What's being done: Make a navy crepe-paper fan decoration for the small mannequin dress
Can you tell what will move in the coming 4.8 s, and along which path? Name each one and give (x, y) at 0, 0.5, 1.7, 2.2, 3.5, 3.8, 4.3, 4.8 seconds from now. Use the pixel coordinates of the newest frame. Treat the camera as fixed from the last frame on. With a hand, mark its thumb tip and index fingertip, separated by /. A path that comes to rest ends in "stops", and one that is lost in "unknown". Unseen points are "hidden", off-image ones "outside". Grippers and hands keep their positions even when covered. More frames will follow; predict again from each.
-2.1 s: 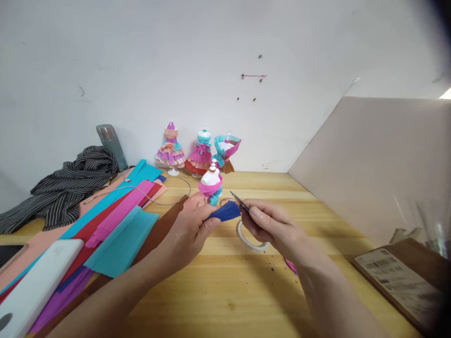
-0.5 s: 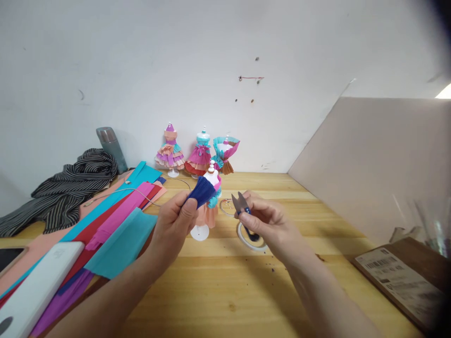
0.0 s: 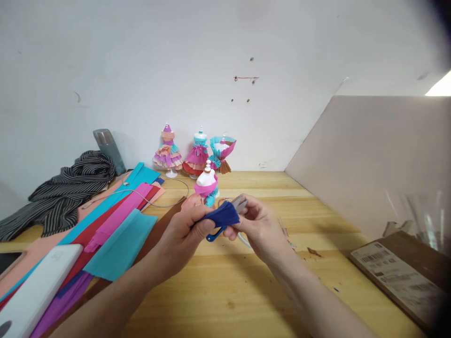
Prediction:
pleated navy crepe paper: (222, 216) (202, 197) (197, 194) (201, 199) (219, 211) (219, 212) (224, 219) (218, 231)
blue-handled thread snips: (228, 218) (214, 213) (218, 219) (225, 228) (248, 219) (249, 222) (253, 222) (253, 227)
left hand: (214, 220)/(221, 234) (200, 202)/(196, 221) (190, 195)/(187, 222) (195, 200)/(194, 227) (219, 210)/(208, 236) (220, 212)/(209, 238) (222, 222)/(213, 245) (219, 212)/(218, 235)
right hand: (221, 219)/(230, 216) (223, 211)/(222, 214) (270, 184)/(270, 198) (223, 247)/(204, 212) (221, 218)/(234, 227) (222, 217)/(236, 228) (226, 223)/(222, 187) (226, 228)/(218, 200)

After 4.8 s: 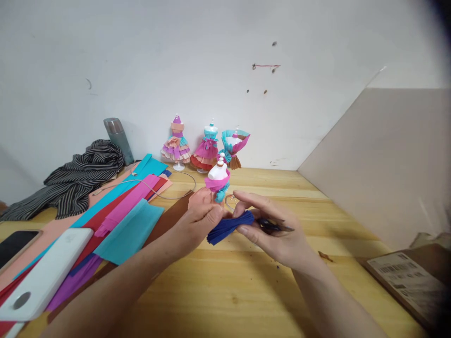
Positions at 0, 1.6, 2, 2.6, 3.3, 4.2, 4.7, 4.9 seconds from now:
pleated navy crepe paper: (230, 227) (232, 228) (224, 225) (222, 222) (198, 230) (204, 252) (206, 256) (207, 258)
blue-handled thread snips: (270, 226) (263, 226) (259, 224) (252, 214) (218, 226) (222, 250) (224, 254) (223, 256)
left hand: (232, 207)/(229, 231) (243, 238)/(224, 255) unknown
right hand: (238, 224)/(231, 195) (233, 238)/(226, 204) (227, 231)/(233, 230) (241, 220)/(230, 211) (220, 231)/(206, 237) (221, 257)/(206, 248) (221, 260)/(209, 252) (221, 261)/(208, 252)

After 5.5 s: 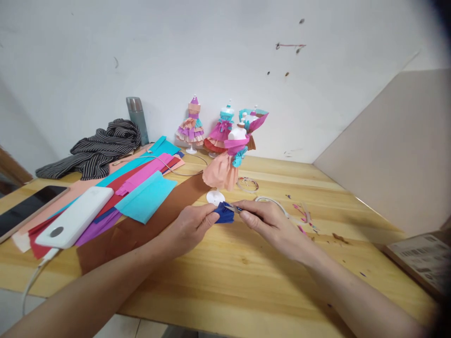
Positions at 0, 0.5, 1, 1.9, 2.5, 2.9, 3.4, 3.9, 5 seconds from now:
left hand: (218, 213)/(215, 225) (217, 214)/(212, 226) (217, 213)/(213, 226) (219, 215)/(217, 228) (219, 214)/(217, 227) (218, 213)/(215, 227) (214, 215)/(211, 224) (213, 219)/(207, 224) (212, 217)/(205, 221)
right hand: (236, 211)/(224, 215) (236, 212)/(229, 219) (235, 212)/(229, 220) (235, 211)/(234, 224) (236, 211)/(236, 224) (242, 207)/(239, 220) (236, 212)/(238, 226) (234, 214)/(232, 225) (234, 215)/(234, 227)

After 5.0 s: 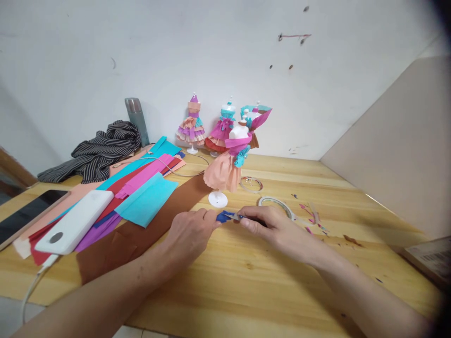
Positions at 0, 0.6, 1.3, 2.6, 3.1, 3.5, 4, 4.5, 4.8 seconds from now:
right hand: (237, 219)/(237, 231) (237, 218)/(235, 229) (237, 216)/(248, 230) (235, 219)/(246, 234) stops

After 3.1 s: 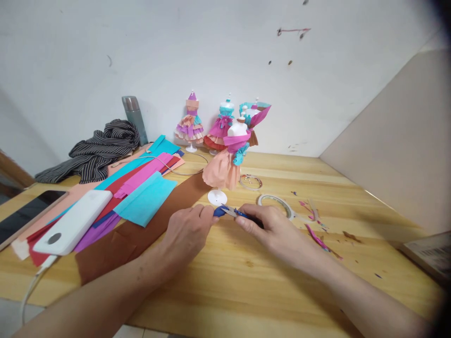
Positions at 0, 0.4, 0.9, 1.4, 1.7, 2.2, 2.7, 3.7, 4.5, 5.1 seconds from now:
pleated navy crepe paper: (219, 211) (219, 213) (219, 213) (221, 214) (221, 214) (220, 211) (224, 215) (225, 218) stops
blue-handled thread snips: (240, 214) (239, 215) (239, 215) (240, 215) (239, 214) (256, 224) (250, 209) (243, 212) (245, 215) (246, 214)
left hand: (214, 213)/(206, 220) (215, 214)/(208, 218) (215, 214)/(208, 220) (214, 217)/(206, 221) (214, 216)/(208, 222) (216, 207)/(210, 225) (219, 212)/(216, 230) stops
right hand: (234, 216)/(247, 232) (233, 218)/(247, 233) (234, 217)/(243, 232) (235, 217)/(243, 233) (234, 216)/(246, 233) (254, 237)/(267, 248) (246, 214)/(254, 226) (240, 216)/(246, 228) (242, 220)/(244, 231) (240, 218)/(248, 230)

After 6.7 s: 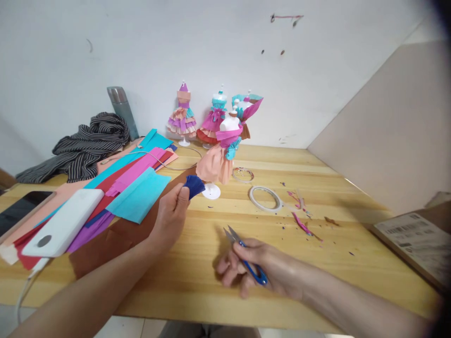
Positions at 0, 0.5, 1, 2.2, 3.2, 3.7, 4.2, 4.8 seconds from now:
pleated navy crepe paper: (194, 186) (196, 188) (197, 189) (215, 208) (216, 222) (213, 216) (214, 212) (211, 209)
blue-handled thread snips: (246, 254) (225, 226) (217, 221) (237, 201) (231, 217) (238, 214) stops
left hand: (187, 187)/(183, 205) (188, 189)/(184, 206) (190, 190)/(186, 207) (212, 206)/(207, 223) (220, 215)/(206, 231) (208, 195)/(212, 222) (217, 210)/(212, 209) (221, 213)/(215, 225)
right hand: (235, 231)/(238, 253) (229, 234)/(219, 214) (224, 224)/(207, 210) (217, 216)/(211, 186) (217, 228)/(208, 209) (222, 216)/(217, 207) stops

